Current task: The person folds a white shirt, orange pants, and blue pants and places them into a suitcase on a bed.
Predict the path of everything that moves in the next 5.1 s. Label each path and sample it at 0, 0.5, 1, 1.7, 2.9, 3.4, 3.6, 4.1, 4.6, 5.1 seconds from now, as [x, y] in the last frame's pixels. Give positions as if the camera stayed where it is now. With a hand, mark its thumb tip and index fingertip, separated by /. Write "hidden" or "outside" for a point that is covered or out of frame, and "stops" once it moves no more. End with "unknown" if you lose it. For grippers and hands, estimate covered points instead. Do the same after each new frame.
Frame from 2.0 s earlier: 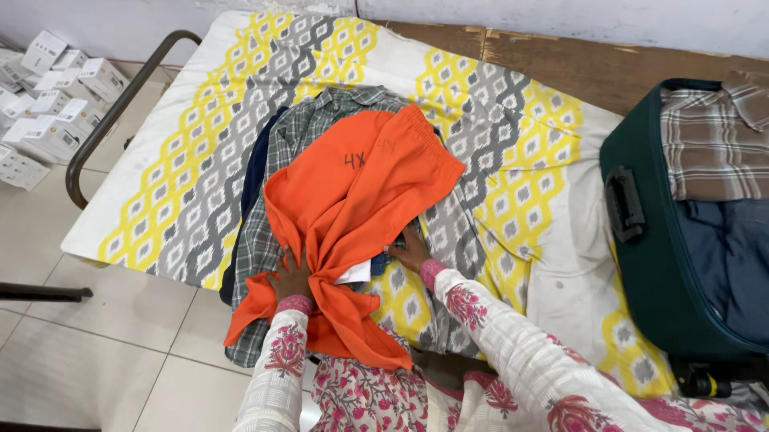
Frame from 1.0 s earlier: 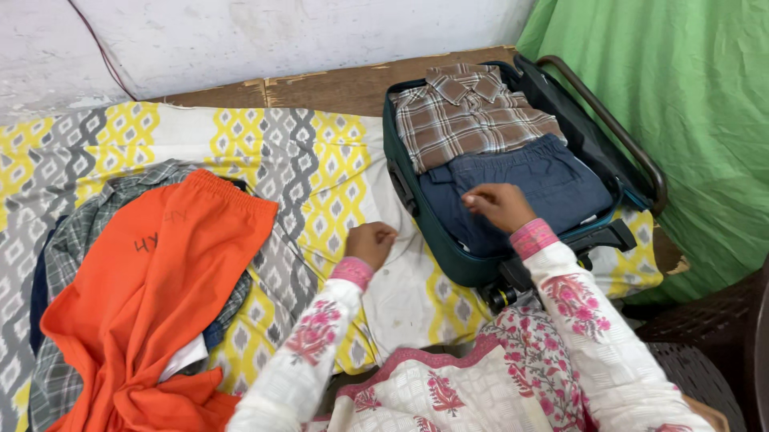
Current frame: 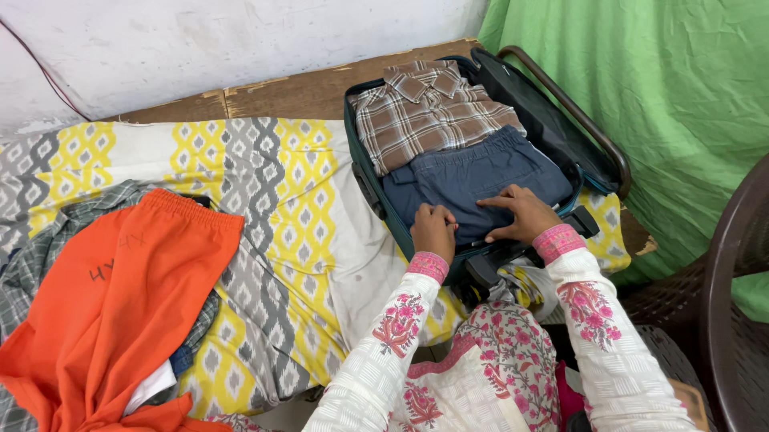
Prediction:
navy blue track pants: [478, 186] [478, 175] [478, 182] [467, 214] [325, 301] [320, 288] [323, 288] [325, 285] [347, 298] [362, 312]
left hand: [454, 224]/[449, 220] [446, 211]/[477, 229] [453, 196]/[449, 190] [428, 250]/[419, 226] [280, 360]/[263, 334] [285, 345]/[248, 333] [287, 348]/[253, 340] [290, 348]/[284, 343] [339, 354]/[337, 377] [292, 332]/[274, 325]
right hand: [490, 240]/[475, 202] [488, 202]/[484, 181] [468, 242]/[455, 250] [568, 183]/[529, 174] [342, 289]/[336, 253] [346, 290]/[349, 245] [358, 308]/[381, 274] [371, 316]/[385, 316] [365, 322]/[371, 304] [390, 320]/[387, 302]

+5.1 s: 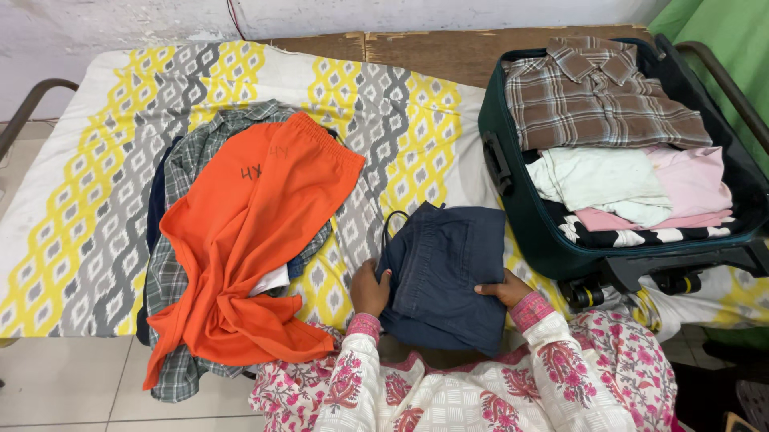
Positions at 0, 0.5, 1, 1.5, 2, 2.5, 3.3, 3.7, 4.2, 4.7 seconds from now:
navy blue track pants: [443, 276] [439, 255] [441, 253] [437, 257] [426, 266] [425, 260] [426, 223] [425, 232] stops
left hand: [387, 272]/[372, 260] [453, 307]/[446, 313] [411, 292]/[398, 276] [399, 288]/[381, 285] [390, 302]/[364, 291] [399, 294]/[361, 245] [424, 287]/[405, 252] [421, 287]/[404, 254] [399, 282]/[386, 254] [380, 270]/[372, 259]
right hand: [480, 290]/[477, 273] [451, 209]/[446, 193] [445, 299]/[447, 259] [457, 299]/[437, 260] [454, 267]/[440, 256] [444, 288]/[430, 244] [426, 122]/[431, 105] [418, 222]/[420, 199] [421, 242]/[424, 206] [433, 270]/[430, 246]

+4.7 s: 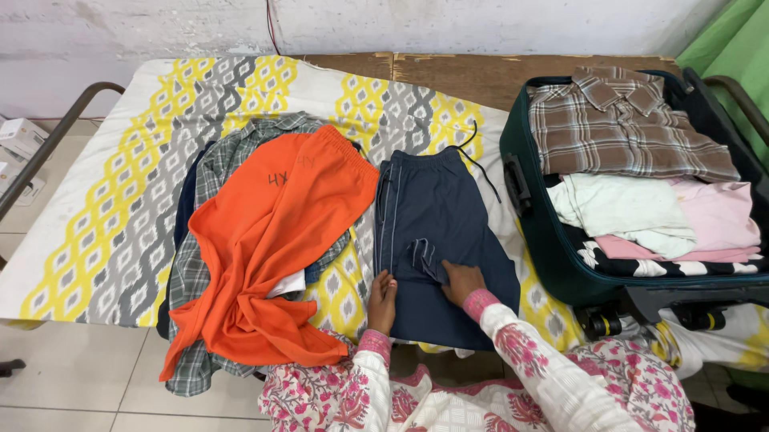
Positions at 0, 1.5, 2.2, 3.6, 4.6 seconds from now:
navy blue track pants: [442, 248] [443, 271] [449, 271] [448, 265] [415, 264]
left hand: [394, 283]/[386, 271] [397, 319]/[378, 296] [450, 340]/[449, 314] [423, 319]/[396, 293] [439, 308]/[418, 276]
right hand: [446, 286]/[445, 262] [434, 313]/[430, 301] [428, 305]/[425, 272] [477, 295]/[500, 264] [459, 300]/[460, 280]

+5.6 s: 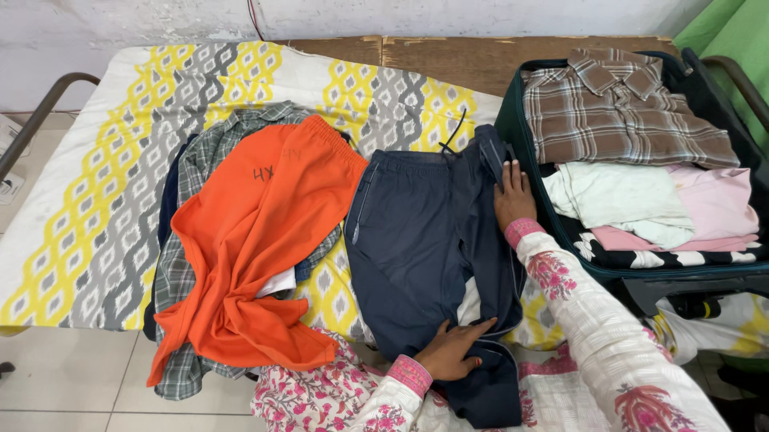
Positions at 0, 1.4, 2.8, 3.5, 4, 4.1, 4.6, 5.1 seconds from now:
navy blue track pants: [429, 254] [436, 263] [430, 263] [434, 261] [433, 264] stops
left hand: [480, 364]/[494, 316] [383, 337]/[369, 294] [375, 324]/[365, 317] [358, 302]/[345, 287] [364, 294]/[324, 290] [372, 292]/[343, 291] [382, 320]/[357, 310] [389, 250]/[348, 250]
right hand: [499, 192]/[500, 182] [476, 358]/[450, 320] [478, 304]/[488, 310] [528, 285]/[531, 277] [514, 281]/[540, 273] [502, 283]/[529, 278] [491, 315]/[503, 305] [465, 236]/[507, 208]

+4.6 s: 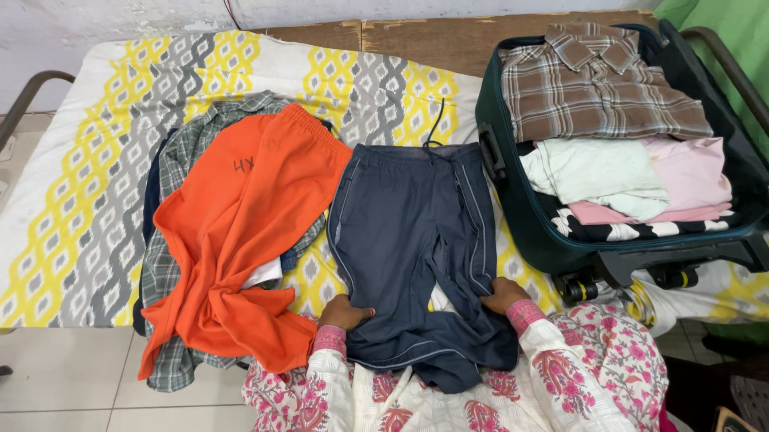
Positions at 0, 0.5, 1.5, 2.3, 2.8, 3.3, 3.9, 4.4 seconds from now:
navy blue track pants: [417, 258] [420, 258] [403, 212] [405, 210] [402, 217] [396, 221] stops
left hand: [371, 309]/[346, 300] [375, 241]/[335, 242] [352, 207]/[311, 180] [405, 285]/[371, 260] [338, 309]/[325, 300] [326, 307]/[297, 288] [361, 297]/[355, 291] [402, 311]/[393, 306]
right hand: [479, 300]/[490, 290] [450, 223]/[491, 193] [438, 194]/[465, 160] [448, 289]/[457, 275] [483, 279]/[497, 261] [423, 322]/[413, 289] [431, 323]/[429, 311] [419, 331]/[406, 319]

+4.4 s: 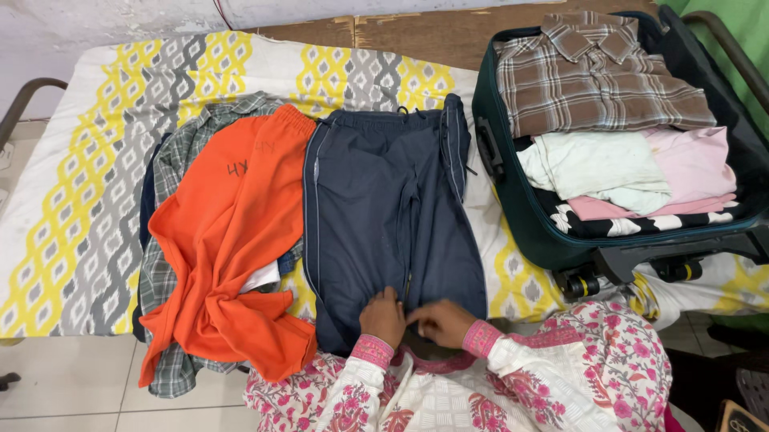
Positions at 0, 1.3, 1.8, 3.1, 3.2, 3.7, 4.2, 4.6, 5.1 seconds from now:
navy blue track pants: [393, 218] [400, 215] [408, 214] [407, 211] [408, 210] [408, 212] [407, 225] stops
left hand: [402, 304]/[394, 299] [349, 318]/[319, 311] [340, 295]/[344, 270] [357, 285]/[364, 271] [347, 291]/[354, 267] [358, 288]/[356, 269] [338, 293]/[310, 273] [423, 312]/[423, 293] [433, 321]/[419, 322]
right hand: [421, 323]/[407, 312] [458, 325]/[461, 310] [488, 269]/[478, 265] [460, 285]/[465, 283] [455, 277]/[458, 280] [432, 296]/[424, 306] [408, 394]/[389, 387] [414, 361]/[433, 366] [497, 280]/[514, 282]

